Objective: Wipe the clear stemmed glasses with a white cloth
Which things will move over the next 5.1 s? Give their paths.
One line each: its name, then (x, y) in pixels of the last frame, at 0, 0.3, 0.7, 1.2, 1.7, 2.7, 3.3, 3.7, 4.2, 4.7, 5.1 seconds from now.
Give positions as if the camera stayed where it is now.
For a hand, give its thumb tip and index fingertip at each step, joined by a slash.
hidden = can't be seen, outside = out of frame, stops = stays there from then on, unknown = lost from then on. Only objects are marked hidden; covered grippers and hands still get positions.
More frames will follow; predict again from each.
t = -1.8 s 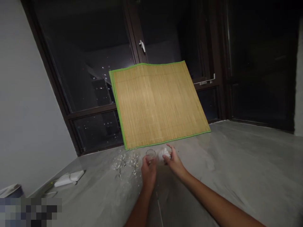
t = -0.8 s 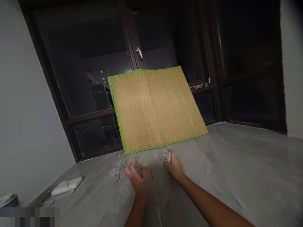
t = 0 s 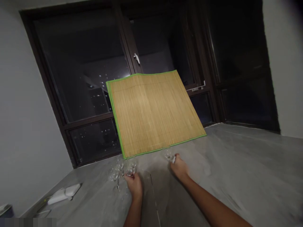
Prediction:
white cloth: (173, 160) (172, 162) (167, 167) (164, 167) (156, 172) (158, 170) (159, 175) (159, 173) (158, 170) (160, 164) (160, 170)
clear stemmed glass: (132, 169) (132, 169) (133, 169) (137, 169) (150, 172) (152, 172) (156, 175) (157, 173) (155, 171) (149, 166) (157, 168)
left hand: (135, 172)/(130, 171) (135, 173)/(130, 171) (136, 173)/(132, 170) (139, 172)/(136, 168) (150, 178)/(146, 165) (153, 177)/(149, 168) (160, 181)/(157, 171) (162, 178)/(157, 170) (162, 176)/(156, 167) (152, 166)/(152, 165) (153, 167)/(155, 163)
right hand: (173, 162)/(175, 157) (172, 165)/(172, 161) (168, 170)/(166, 164) (165, 171)/(163, 164) (155, 176)/(153, 162) (158, 170)/(157, 157) (159, 175)/(154, 161) (157, 166)/(155, 160) (158, 167)/(156, 155) (159, 165)/(160, 153) (156, 175)/(157, 162)

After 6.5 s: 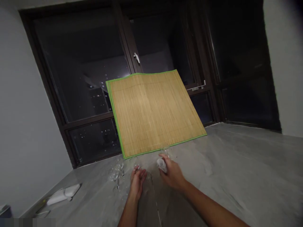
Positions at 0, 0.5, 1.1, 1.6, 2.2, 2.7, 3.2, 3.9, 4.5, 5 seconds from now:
white cloth: (162, 165) (160, 168) (161, 168) (157, 173) (169, 155) (185, 151) (188, 150) (194, 149) (199, 146) (192, 145)
clear stemmed glass: (138, 169) (152, 170) (154, 170) (152, 171) (155, 164) (168, 173) (169, 169) (177, 169) stops
left hand: (141, 170)/(138, 167) (153, 175)/(153, 170) (150, 176)/(150, 171) (149, 176)/(149, 170) (160, 170)/(152, 163) (174, 178)/(169, 170) (177, 180)/(175, 182) (184, 198)/(185, 185) (89, 210)/(90, 205) unknown
right hand: (162, 169)/(159, 155) (162, 173)/(156, 158) (161, 171)/(158, 158) (158, 175)/(154, 161) (168, 157)/(167, 147) (184, 151)/(186, 145) (188, 150)/(190, 145) (193, 149)/(197, 145) (195, 147)/(202, 141) (189, 146)/(196, 138)

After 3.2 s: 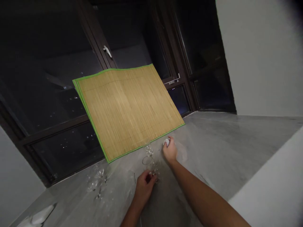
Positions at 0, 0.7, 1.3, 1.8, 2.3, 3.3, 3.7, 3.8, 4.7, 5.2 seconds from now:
white cloth: (167, 143) (172, 141) (174, 138) (168, 138) (163, 138) (124, 173) (125, 170) (125, 170) (116, 182) (115, 177)
clear stemmed glass: (149, 165) (157, 163) stops
clear stemmed glass: (93, 186) (93, 186) (93, 186) (93, 186) (93, 186) (93, 186) (93, 186) (93, 186) (99, 186) (105, 189)
left hand: (156, 175)/(155, 177) (163, 190)/(164, 177) outside unknown
right hand: (167, 143)/(169, 137) (171, 141)/(174, 137) (171, 139)/(176, 133) (165, 139)/(171, 131) (160, 140)/(167, 133) (122, 173)/(122, 163) (124, 171)/(124, 161) (124, 170)/(124, 160) (116, 185)/(115, 170) (116, 180)/(115, 169)

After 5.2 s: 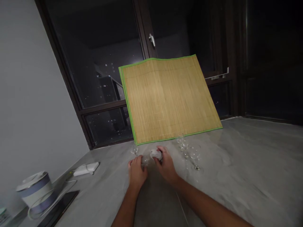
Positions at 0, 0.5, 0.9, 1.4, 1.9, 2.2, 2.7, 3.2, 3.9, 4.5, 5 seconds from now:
white cloth: (156, 154) (149, 158) (150, 160) (151, 163) (151, 160) (155, 156) (150, 174) hidden hidden (166, 156) (157, 159)
clear stemmed glass: (143, 162) (144, 160) (146, 161) (149, 163) (146, 162) (133, 161) (144, 161) hidden hidden (169, 144) (169, 144)
left hand: (143, 166)/(144, 157) (141, 165)/(141, 157) (145, 167)/(144, 158) (146, 170)/(148, 158) (142, 168)/(145, 159) (140, 161)/(138, 158) (145, 166)/(150, 156) (130, 161)/(129, 158) (133, 159)/(132, 154) (137, 156)/(138, 154) (136, 156)/(136, 154)
right hand: (156, 157)/(156, 148) (149, 165)/(149, 150) (148, 170)/(149, 149) (150, 170)/(148, 151) (154, 164)/(149, 151) (154, 157)/(156, 147) (149, 170)/(149, 155) unknown

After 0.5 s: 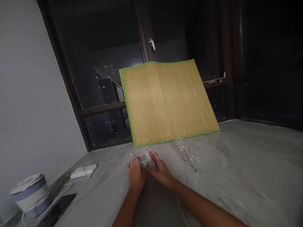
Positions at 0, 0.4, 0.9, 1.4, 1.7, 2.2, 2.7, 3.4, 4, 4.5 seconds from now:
white cloth: (148, 160) (149, 162) (150, 164) (150, 161) (154, 158) (149, 176) hidden hidden (165, 158) (157, 161)
clear stemmed glass: (144, 161) (146, 162) (149, 164) (146, 163) (133, 162) (145, 163) hidden hidden (168, 145) (168, 145)
left hand: (140, 167)/(141, 158) (144, 169)/(143, 159) (145, 171)/(147, 160) (142, 170)/(145, 160) (139, 163)/(138, 159) (145, 167)/(149, 158) (129, 163)/(128, 159) (132, 160)/(132, 156) (136, 158)/(137, 155) (135, 157)/(136, 155)
right hand: (148, 167)/(149, 151) (147, 172)/(149, 150) (150, 172)/(147, 152) (153, 166)/(149, 153) (154, 158)/(155, 148) (149, 172)/(149, 156) unknown

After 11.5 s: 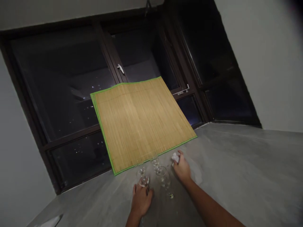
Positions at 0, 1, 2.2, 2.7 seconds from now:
clear stemmed glass: (142, 170) (142, 179) (97, 200) (97, 199)
clear stemmed glass: (144, 182) (144, 186) (90, 210) (90, 212)
left hand: (151, 189)/(149, 178) (151, 191)/(151, 188) (102, 219)/(104, 207) (100, 223)/(100, 212)

